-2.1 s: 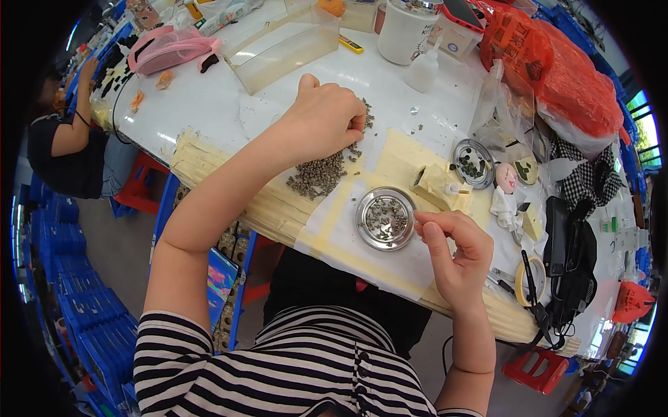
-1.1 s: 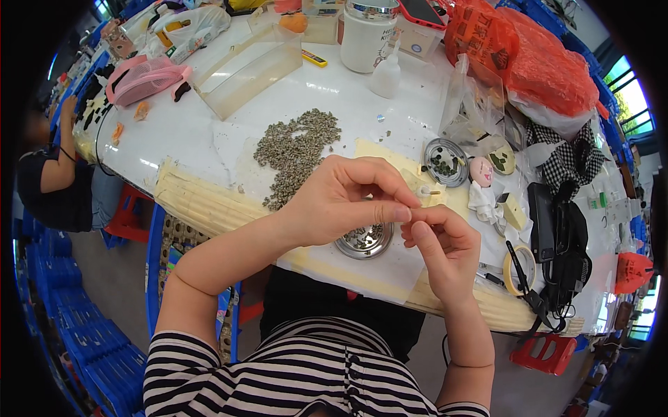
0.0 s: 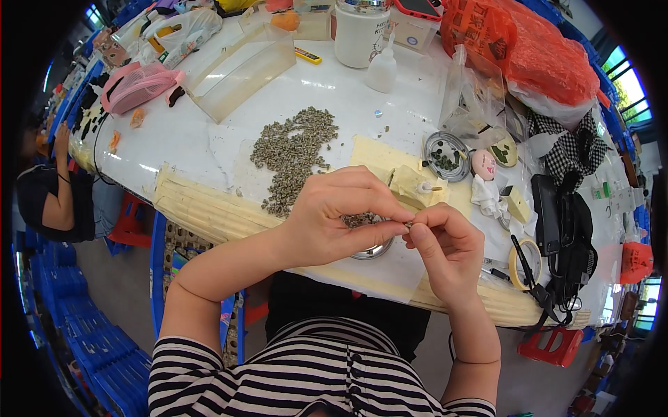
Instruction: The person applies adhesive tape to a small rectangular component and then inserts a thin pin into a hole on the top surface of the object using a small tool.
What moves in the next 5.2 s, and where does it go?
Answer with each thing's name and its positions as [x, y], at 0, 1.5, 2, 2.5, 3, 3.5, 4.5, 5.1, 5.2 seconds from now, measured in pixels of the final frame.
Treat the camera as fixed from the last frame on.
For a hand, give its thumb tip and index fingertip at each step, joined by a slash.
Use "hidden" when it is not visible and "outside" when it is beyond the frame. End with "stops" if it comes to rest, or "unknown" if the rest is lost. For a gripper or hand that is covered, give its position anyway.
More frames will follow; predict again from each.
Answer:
right hand: [409, 230]/[408, 226] [448, 218]/[455, 212] [445, 218]/[453, 211] [444, 216]/[451, 210] [438, 219]/[452, 214] [437, 219]/[454, 219] [459, 207]/[467, 215] [426, 209]/[431, 205] [414, 219]/[415, 213]

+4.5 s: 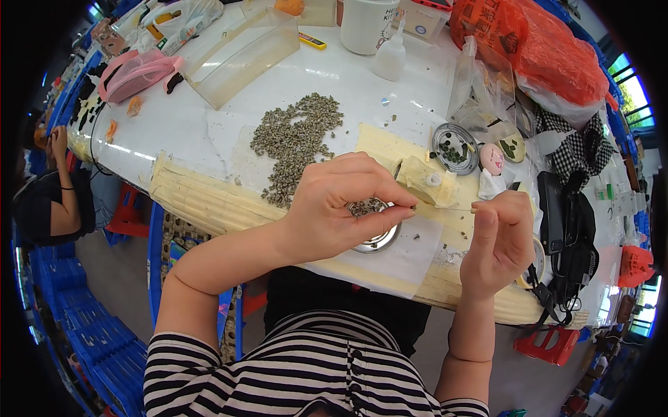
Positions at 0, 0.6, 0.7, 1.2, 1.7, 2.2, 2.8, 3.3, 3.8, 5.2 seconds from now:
thin metal pin: [451, 210] [431, 206] hidden hidden hidden hidden hidden hidden hidden [436, 212]
right hand: [468, 203]/[476, 211] [434, 203]/[439, 199] [422, 213]/[422, 207] [417, 217]/[426, 206] [420, 215]/[418, 205] [418, 214]/[416, 208] [420, 218]/[414, 205] [416, 219]/[421, 208] [439, 200]/[447, 184] [446, 214]/[456, 203]

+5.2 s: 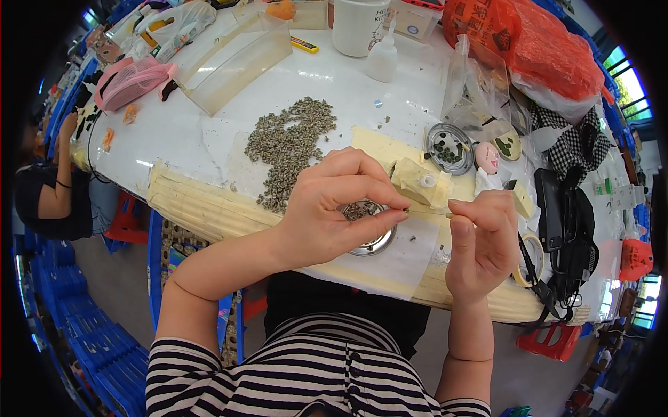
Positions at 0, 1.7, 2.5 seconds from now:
right hand: [441, 216]/[451, 204] [419, 210]/[425, 199] [405, 224]/[414, 206]

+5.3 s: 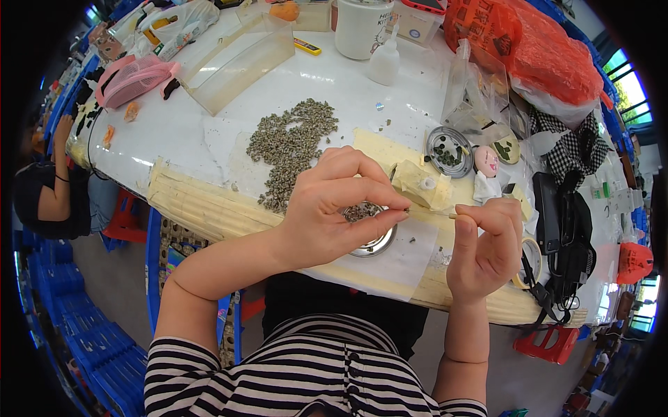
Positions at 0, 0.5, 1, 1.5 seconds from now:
right hand: [447, 213]/[459, 211] [449, 211]/[460, 210] [443, 189]/[454, 183] [406, 224]/[414, 215]

